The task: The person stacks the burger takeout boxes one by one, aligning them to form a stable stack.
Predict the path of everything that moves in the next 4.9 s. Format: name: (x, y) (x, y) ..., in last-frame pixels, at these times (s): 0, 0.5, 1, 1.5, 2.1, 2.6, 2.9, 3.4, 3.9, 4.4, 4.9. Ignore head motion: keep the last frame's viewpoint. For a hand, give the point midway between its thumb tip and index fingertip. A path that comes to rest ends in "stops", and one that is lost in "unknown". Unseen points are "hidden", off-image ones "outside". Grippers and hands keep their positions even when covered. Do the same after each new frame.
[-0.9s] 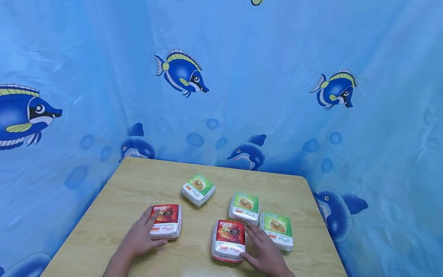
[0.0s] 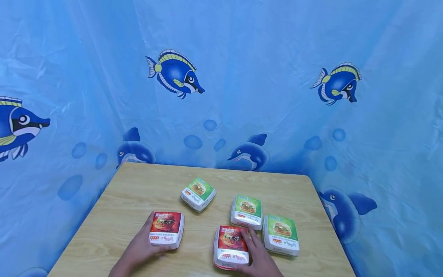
red and white burger box: (166, 229) (170, 226) (169, 227) (172, 227) (173, 229) (176, 228) (176, 229) (178, 227) (180, 220) (187, 215) (195, 212)
red and white burger box: (232, 247) (231, 241) (226, 222) (223, 217) (221, 216) (222, 222) stops
green and white burger box: (247, 212) (247, 212) (249, 200) stops
left hand: (164, 228) (169, 225) (169, 227) (171, 228) (171, 230) (171, 231) (170, 232) (174, 230) (174, 224) (179, 221) (189, 219)
right hand: (240, 247) (237, 244) (233, 226) (229, 220) (209, 225) (194, 232) (191, 234) (190, 231) (191, 224) (200, 218) (208, 217)

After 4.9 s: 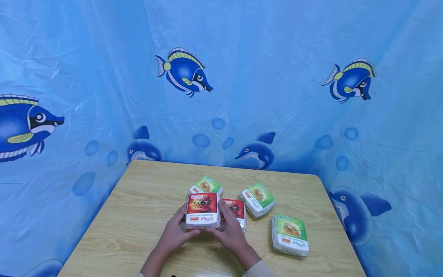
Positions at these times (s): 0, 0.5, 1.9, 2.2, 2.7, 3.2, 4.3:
red and white burger box: (203, 210) (211, 209) (231, 206) (233, 206) (232, 207) (232, 206) (222, 193)
red and white burger box: (233, 214) (233, 214) (233, 214) (233, 214) (233, 214) (230, 228) (221, 217)
green and white burger box: (206, 189) (206, 189) (206, 189) (206, 189) (206, 189) (206, 189) (192, 189)
left hand: (197, 216) (205, 214) (223, 209) (224, 209) (224, 211) (223, 211) (213, 199)
right hand: (216, 215) (225, 215) (248, 210) (248, 212) (247, 216) (245, 214) (235, 198)

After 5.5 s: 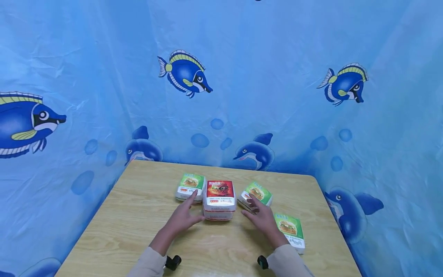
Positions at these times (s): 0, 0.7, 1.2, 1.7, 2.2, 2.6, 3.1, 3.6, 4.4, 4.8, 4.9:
green and white burger box: (255, 197) (254, 200) (254, 198) (254, 199) (255, 200) (255, 200) (256, 191) (258, 189) (256, 176) (247, 176) (244, 178)
left hand: (204, 203) (212, 201) (218, 200) (219, 198) (218, 198) stops
right hand: (249, 202) (259, 198) (260, 200) (260, 201) (261, 202) (263, 200) (265, 191) (269, 189) (268, 179) (259, 177) (257, 178)

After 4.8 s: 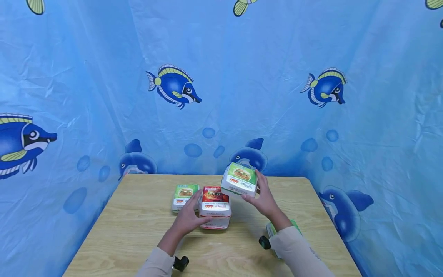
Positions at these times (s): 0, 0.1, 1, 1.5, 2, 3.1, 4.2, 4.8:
green and white burger box: (239, 181) (237, 183) (221, 190) (219, 190) stops
left hand: (211, 203) (211, 202) (211, 198) (211, 197) (211, 197) (210, 197) (208, 196) (209, 193)
right hand: (252, 181) (250, 182) (233, 188) (231, 188) (231, 188) (229, 189) (259, 192) (283, 209)

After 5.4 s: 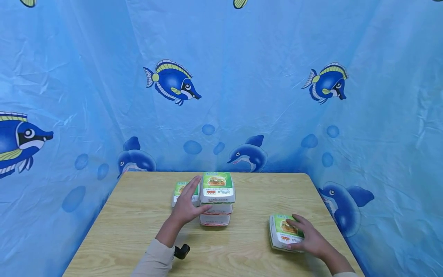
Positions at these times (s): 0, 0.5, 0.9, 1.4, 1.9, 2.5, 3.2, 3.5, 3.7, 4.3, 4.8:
green and white burger box: (287, 232) (279, 228) (273, 224) (272, 225) (272, 217) (270, 199) (269, 178) (264, 175) (258, 174) (242, 175) (231, 176)
right hand: (289, 233) (284, 230) (279, 227) (280, 227) (280, 217) (279, 199) (280, 178) (275, 175) (270, 174) (253, 175) (241, 175)

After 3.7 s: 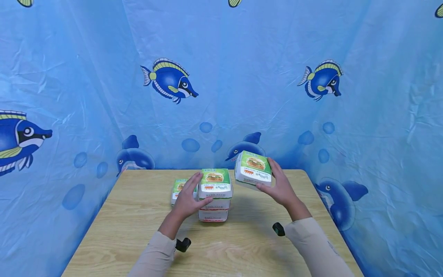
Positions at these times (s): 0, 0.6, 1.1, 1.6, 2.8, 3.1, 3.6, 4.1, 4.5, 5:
green and white burger box: (253, 169) (238, 171) (227, 172) (220, 172) (217, 172) stops
right hand: (266, 170) (250, 171) (238, 171) (231, 171) (229, 170) (227, 170) (227, 170) (229, 172) (231, 173) (234, 173)

